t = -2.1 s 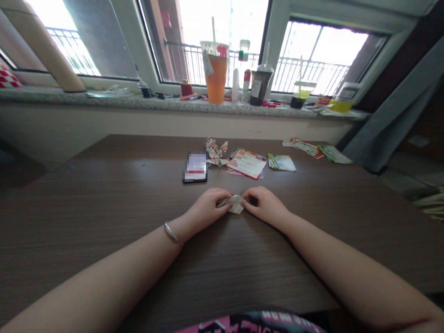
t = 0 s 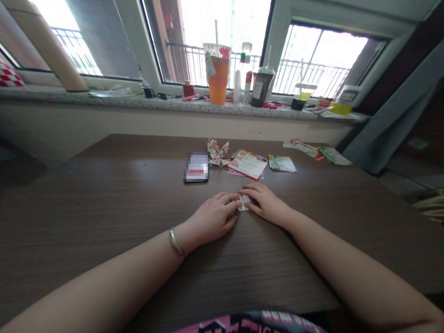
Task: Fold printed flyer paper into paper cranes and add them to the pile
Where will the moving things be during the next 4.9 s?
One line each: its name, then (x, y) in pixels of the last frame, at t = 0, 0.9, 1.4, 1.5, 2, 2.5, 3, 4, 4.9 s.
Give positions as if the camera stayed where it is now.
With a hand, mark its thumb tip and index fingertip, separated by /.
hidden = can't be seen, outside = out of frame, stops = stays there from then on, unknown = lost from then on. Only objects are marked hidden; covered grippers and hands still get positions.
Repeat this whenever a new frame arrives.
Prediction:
partly folded red and white flyer paper: (243, 203) (239, 203) (233, 206) (233, 207) (233, 206) (235, 208) (234, 205) stops
left hand: (237, 216)/(245, 206) (238, 214)/(234, 193) (232, 201)/(229, 192) (232, 203)/(229, 193) (237, 214)/(234, 189) (232, 204)/(233, 191) (233, 205)/(228, 186) (231, 205)/(233, 194) (231, 207)/(234, 204)
right hand: (246, 204)/(239, 193) (246, 209)/(239, 197) (242, 213)/(238, 200) (241, 212)/(238, 202) (237, 218)/(235, 198) (235, 214)/(234, 204) (236, 218)/(237, 202) (240, 210)/(237, 195) (241, 209)/(236, 202)

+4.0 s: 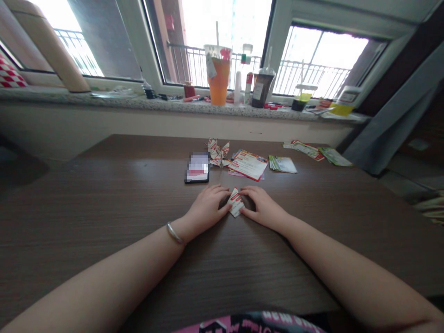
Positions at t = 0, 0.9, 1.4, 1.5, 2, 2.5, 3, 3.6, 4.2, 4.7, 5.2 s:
left hand: (231, 205)/(233, 195) (232, 207)/(234, 204) (231, 208)/(233, 206) (232, 207)/(233, 207) (231, 208)/(236, 208) (232, 210)/(238, 212) (235, 215)/(233, 213) (234, 211)/(229, 210) (233, 210)/(236, 196) (234, 217)/(240, 198) (234, 207)/(239, 196)
right hand: (241, 210)/(238, 195) (241, 209)/(236, 202) (241, 208)/(238, 205) (242, 207)/(241, 208) (246, 205)/(242, 207) (248, 207)/(241, 210) (249, 208)/(245, 210) (241, 216)/(244, 211) (241, 211)/(236, 204) stops

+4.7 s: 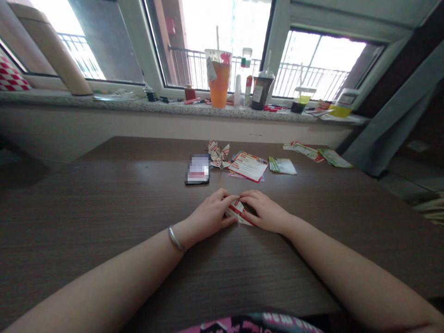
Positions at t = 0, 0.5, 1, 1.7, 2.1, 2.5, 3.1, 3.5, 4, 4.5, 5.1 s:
partly folded red and white flyer paper: (239, 212) (237, 206) (238, 203) (237, 206) (238, 205) (238, 214) (238, 213) stops
left hand: (235, 219)/(240, 199) (234, 208)/(239, 197) (229, 204)/(236, 204) (232, 211)/(237, 214) (234, 211)/(235, 214) (232, 210)/(230, 210) (233, 211)/(233, 199) (232, 209)/(234, 202) (231, 208)/(235, 206) (230, 209)/(238, 210) (230, 212)/(238, 210)
right hand: (241, 214)/(236, 204) (241, 211)/(237, 207) (248, 206)/(242, 204) (244, 211)/(240, 211) (245, 206)/(242, 208) (245, 209)/(242, 210) (242, 210)/(239, 198) (242, 211)/(239, 201) (245, 207)/(242, 207) stops

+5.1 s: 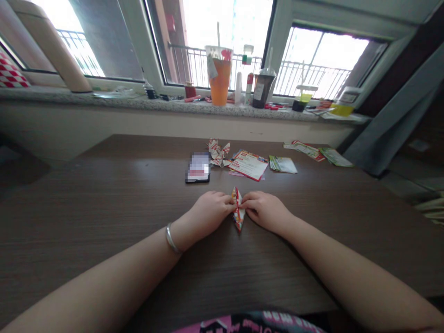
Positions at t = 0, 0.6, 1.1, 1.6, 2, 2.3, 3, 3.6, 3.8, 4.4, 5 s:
right hand: (246, 209)/(239, 210) (242, 214)/(244, 214) (241, 217)/(239, 203) (245, 206)/(239, 204) (246, 207)/(236, 205) (242, 208)/(235, 204) (237, 212)/(236, 209) (240, 210)/(238, 211) (240, 210)/(239, 211) (240, 207)/(241, 210) (240, 206)/(240, 208)

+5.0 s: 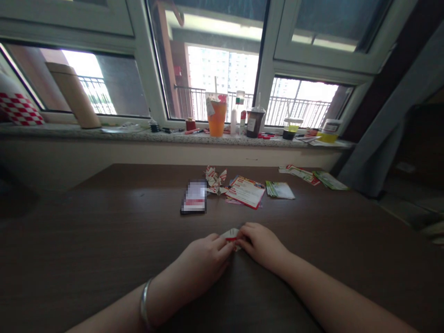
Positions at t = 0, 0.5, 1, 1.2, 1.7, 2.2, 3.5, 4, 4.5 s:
left hand: (226, 259)/(237, 247) (228, 260)/(237, 248) (229, 259)/(236, 251) (229, 257)/(235, 252) (229, 258)/(234, 252) (229, 259)/(235, 252) (222, 258)/(225, 257) (227, 259)/(232, 253) (233, 264)/(237, 253)
right hand: (238, 241)/(239, 243) (241, 241)/(244, 244) (241, 242)/(245, 244) (241, 242)/(246, 246) (241, 243)/(245, 246) (240, 240)/(244, 246) (246, 249)/(247, 252) (250, 249)/(250, 254) (248, 249)/(244, 250)

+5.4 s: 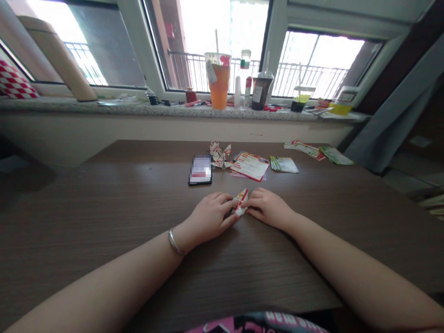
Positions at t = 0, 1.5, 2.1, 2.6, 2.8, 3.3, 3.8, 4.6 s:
left hand: (239, 215)/(241, 205) (237, 215)/(233, 216) (237, 216)/(236, 216) (235, 221)/(242, 215) (237, 220)/(243, 216) (238, 222)/(247, 214) (240, 224)/(246, 214) (240, 221)/(243, 215)
right hand: (247, 211)/(242, 209) (242, 216)/(243, 217) (244, 212)/(246, 215) (244, 209)/(250, 213) (244, 209)/(251, 213) stops

